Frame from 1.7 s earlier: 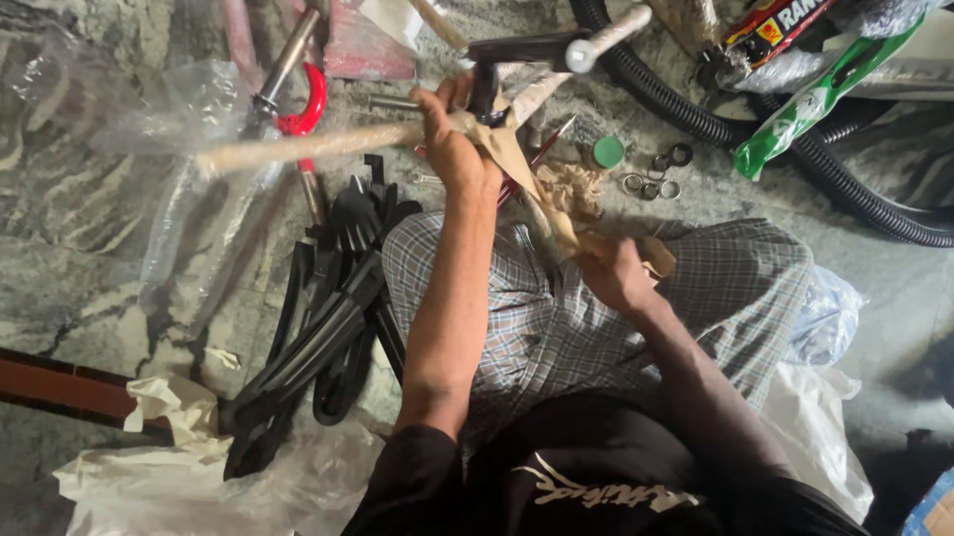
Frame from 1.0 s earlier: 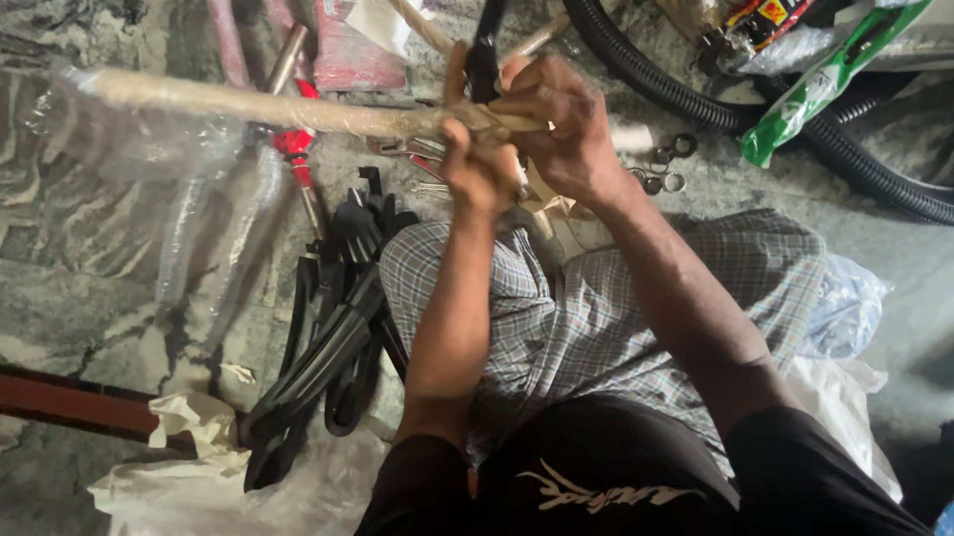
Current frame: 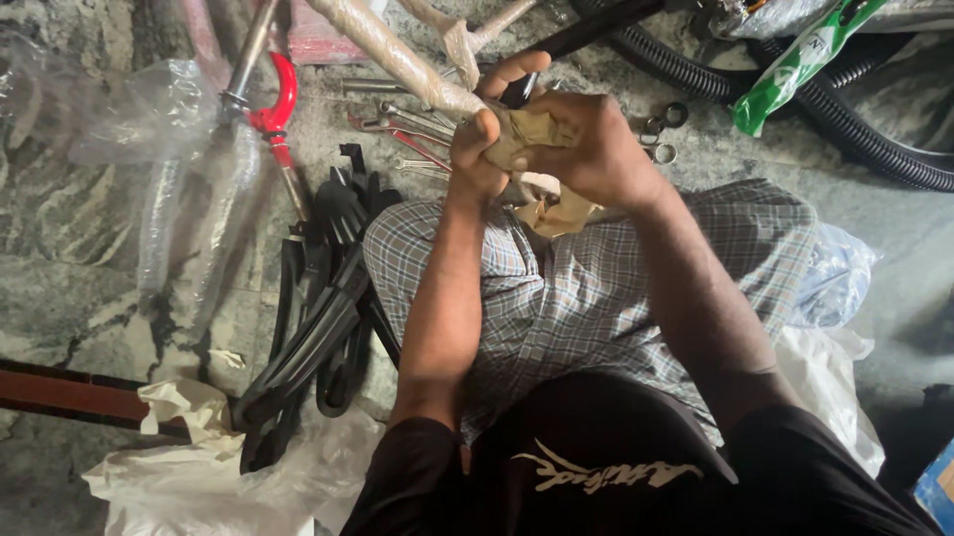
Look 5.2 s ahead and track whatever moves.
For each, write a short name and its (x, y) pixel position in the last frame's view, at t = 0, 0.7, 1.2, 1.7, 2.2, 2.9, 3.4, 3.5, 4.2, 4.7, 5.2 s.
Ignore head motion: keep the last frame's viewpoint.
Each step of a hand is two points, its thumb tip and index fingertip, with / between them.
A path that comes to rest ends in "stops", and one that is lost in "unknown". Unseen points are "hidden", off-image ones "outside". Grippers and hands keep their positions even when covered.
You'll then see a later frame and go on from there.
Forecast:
paper-wrapped bicycle handlebar with black stem: (510, 131) (522, 123) (510, 119) (500, 116) (521, 127) (512, 117) (490, 126) (483, 117) (451, 128) (433, 74) (416, 74)
torn brown paper strip: (552, 201) (555, 197) (546, 224) (547, 235) (558, 231) (550, 243) (734, 188) (763, 164) (797, 199) stops
brown paper and plastic sleeve: hidden hidden hidden hidden hidden hidden (566, 198) (581, 190) (540, 212) (524, 174) (533, 211)
brown paper and plastic sleeve: (350, 18) (387, 27) (317, 29) (287, 9) (367, 20) (380, 37) hidden hidden hidden hidden hidden
left hand: (479, 122)/(539, 64) (504, 108)/(540, 52) (537, 93)/(519, 52) (509, 85)/(512, 63) (540, 92)/(547, 67) (519, 93)/(525, 75) (471, 69)/(489, 56) (455, 62)/(480, 52) (416, 70)/(464, 50) (480, 82)/(477, 106) (448, 82)/(454, 108)
right hand: (517, 162)/(526, 119) (540, 153)/(555, 148) (524, 181)/(538, 161) (524, 164)/(529, 188) (564, 187)/(548, 208) (529, 195)/(524, 208) (814, 165)/(823, 156) (828, 156)/(859, 137) (544, 251)/(544, 243) (521, 191)/(532, 163) (507, 220)/(513, 217)

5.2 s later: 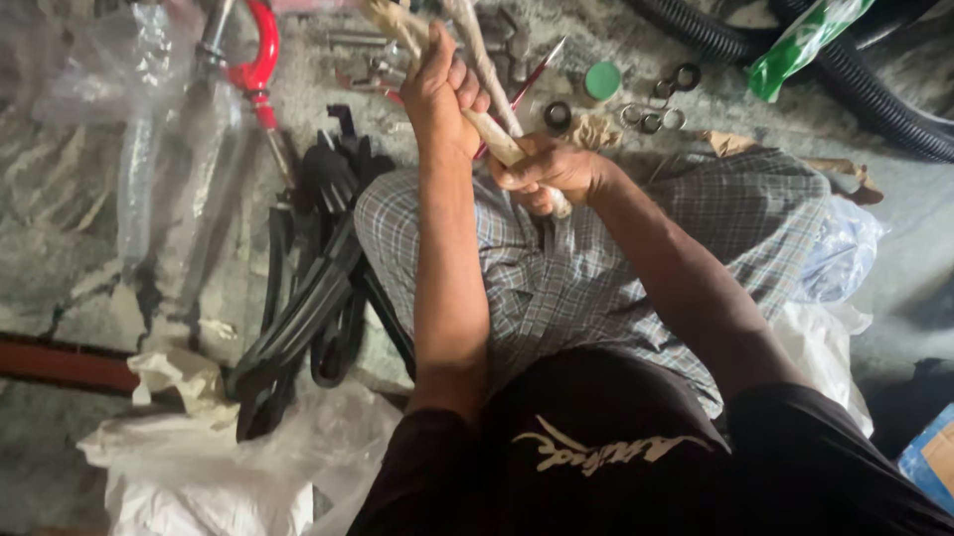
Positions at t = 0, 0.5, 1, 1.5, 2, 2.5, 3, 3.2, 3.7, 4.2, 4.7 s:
paper-wrapped bicycle handlebar with black stem: (400, 21) (402, 20) outside outside outside (570, 8) outside outside (405, 18) (391, 30) (346, 18)
brown paper and plastic sleeve: (529, 176) (535, 196) (524, 155) (553, 215) (893, 108) (836, 116) (787, 124) stops
brown paper and plastic sleeve: hidden hidden hidden hidden hidden outside (672, 77) (607, 85) (522, 140) (527, 208) (695, 283)
left hand: (435, 30)/(443, 61) (450, 33)/(457, 46) outside outside/(480, 14) outside outside outside (518, 32)/(484, 7) (449, 42)/(473, 51) (430, 46)/(455, 53) (380, 15)/(400, 42)
right hand: (502, 186)/(507, 183) (515, 187)/(511, 181) (484, 158)/(473, 144) (543, 191)/(525, 184) (816, 148)/(863, 127) (861, 84)/outside (664, 112)/(693, 87) (598, 113)/(630, 109) (515, 157)/(535, 132) (507, 229)/(517, 215) (705, 304)/(680, 280)

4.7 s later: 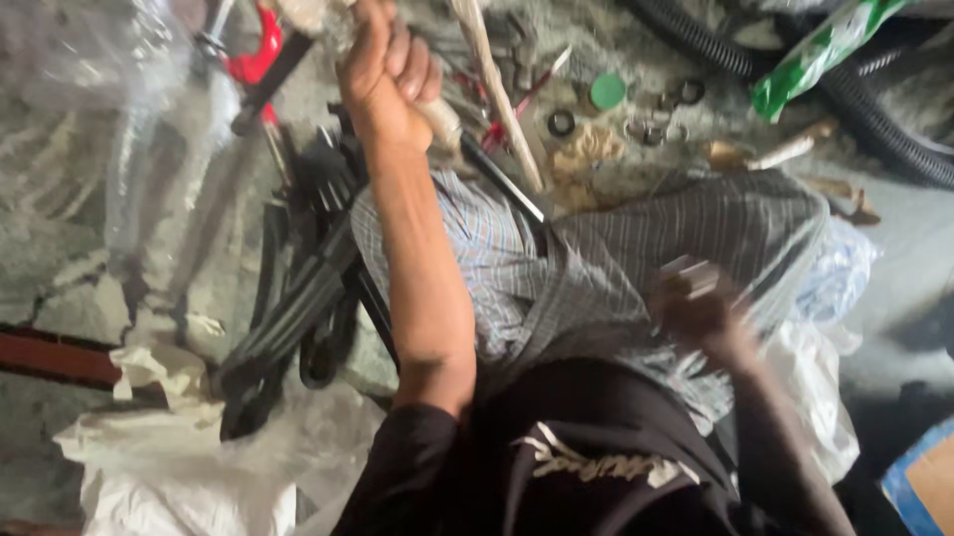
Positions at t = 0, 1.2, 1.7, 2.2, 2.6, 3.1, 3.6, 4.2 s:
paper-wrapped bicycle handlebar with black stem: (328, 12) (551, 13) (540, 36) (417, 10) outside outside (534, 62) (561, 40)
brown paper and plastic sleeve: (689, 280) (856, 172) stops
steel open-end wrench: hidden hidden (415, 81) (415, 81) (475, 119) (557, 173) (585, 133) (629, 68)
right hand: (699, 301)/(673, 277) (656, 63)/(677, 44) (652, 4)/outside (459, 111)/(454, 101) (439, 96)/(445, 79) (575, 227)/(564, 203) (666, 154)/(667, 153) (659, 81)/(672, 89)

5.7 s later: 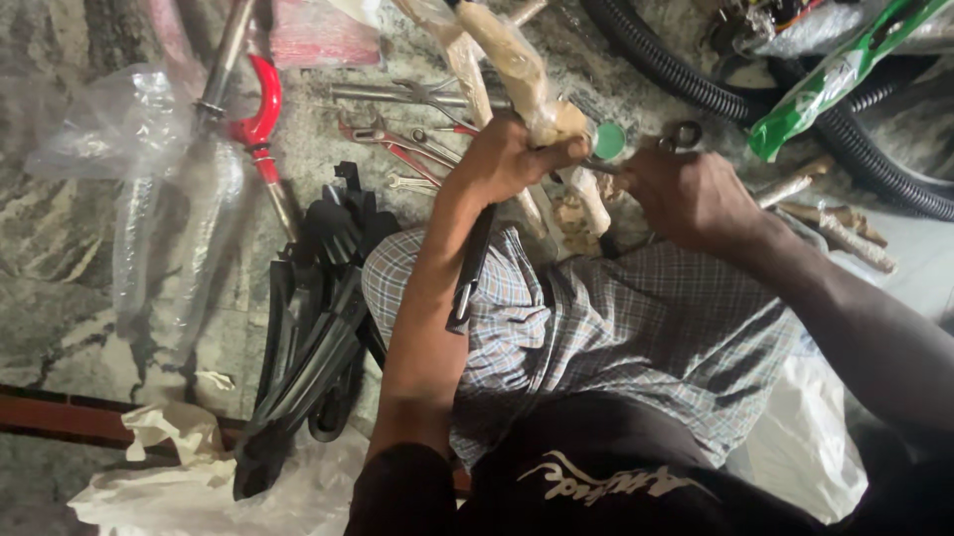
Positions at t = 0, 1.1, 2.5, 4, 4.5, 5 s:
paper-wrapped bicycle handlebar with black stem: (560, 131) (558, 145) (564, 141) (586, 99) (594, 142) (595, 153)
steel open-end wrench: (614, 170) (621, 196) (612, 190) (616, 167) (669, 198) (673, 199)
left hand: (582, 155)/(571, 148) (576, 162)/(569, 153) (577, 153)/(552, 160) (599, 129)/(589, 127) (608, 170)/(582, 154) (601, 175)/(588, 153)
right hand: (634, 190)/(635, 182) (647, 210)/(655, 203) (642, 211)/(632, 205) (616, 206)/(613, 202) (712, 199)/(704, 211) (734, 237)/(721, 217)

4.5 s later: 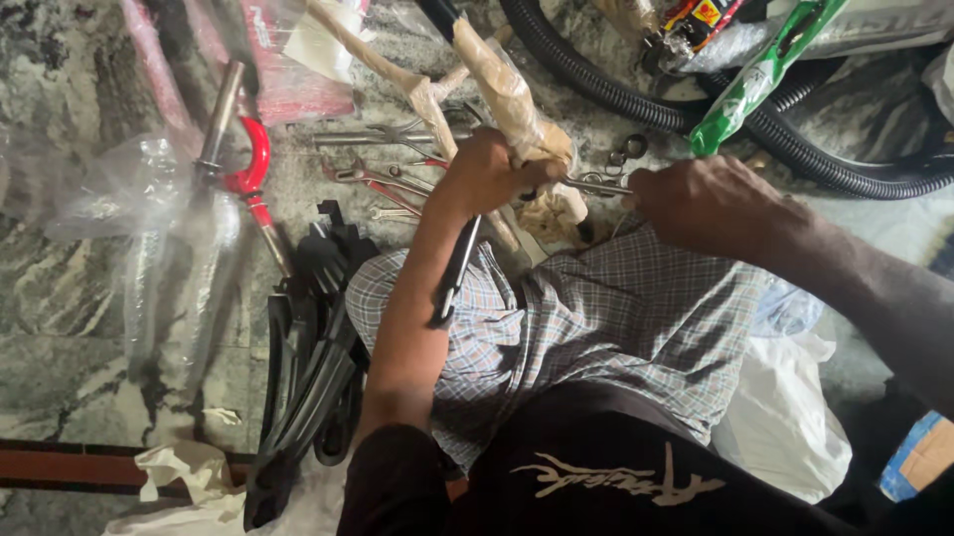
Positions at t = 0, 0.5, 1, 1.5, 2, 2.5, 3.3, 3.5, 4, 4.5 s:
paper-wrapped bicycle handlebar with black stem: (544, 149) (544, 158) (536, 148) (500, 147) (413, 88) (443, 81) (564, 138) (579, 101) (563, 135) (558, 155)
steel open-end wrench: (602, 188) (616, 192) (597, 192) (569, 194) (537, 228) (503, 197) stops
left hand: (556, 172)/(537, 162) (549, 176)/(541, 159) (544, 164)/(538, 145) (515, 159)/(513, 152) (422, 97)/(440, 98) (424, 83)/(467, 81) (538, 124)/(563, 97) (519, 117)/(520, 88) (376, 117)/(404, 97) (387, 106)/(396, 95)
right hand: (653, 190)/(649, 202) (684, 226)/(670, 208) (651, 234)/(639, 220) (602, 223)/(597, 221) (565, 242)/(559, 227) (562, 162)/(566, 138) (545, 194)/(547, 188) (561, 151)/(579, 125) (521, 148)/(553, 123) (515, 185)/(517, 172)

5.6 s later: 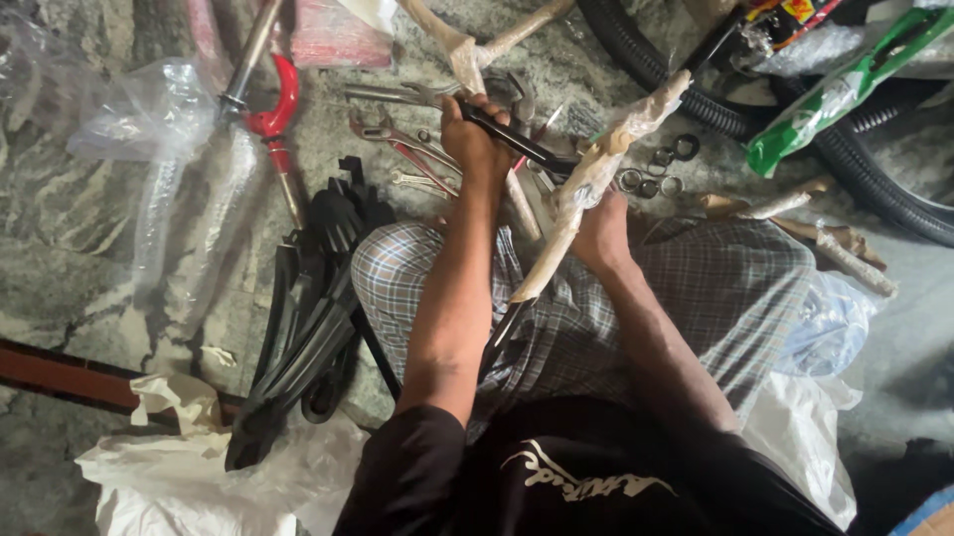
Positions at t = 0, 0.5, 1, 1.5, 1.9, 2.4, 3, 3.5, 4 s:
paper-wrapped bicycle handlebar with black stem: (599, 164) (569, 183) (571, 162) (573, 163) stops
left hand: (439, 93)/(465, 89) (393, 64)/(420, 51) (399, 72)/(427, 69) (403, 67)/(431, 64) (408, 69)/(435, 63) (412, 68)/(439, 62) (406, 66)/(430, 59) (407, 78)/(430, 63) (401, 75)/(428, 64)
right hand: (549, 199)/(567, 193) (535, 190)/(535, 177) (550, 183)/(545, 181) (539, 193)/(541, 183) (545, 187)/(540, 188) (533, 200)/(529, 201) (542, 191)/(533, 189) (562, 180)/(555, 176) (558, 186)/(555, 174)

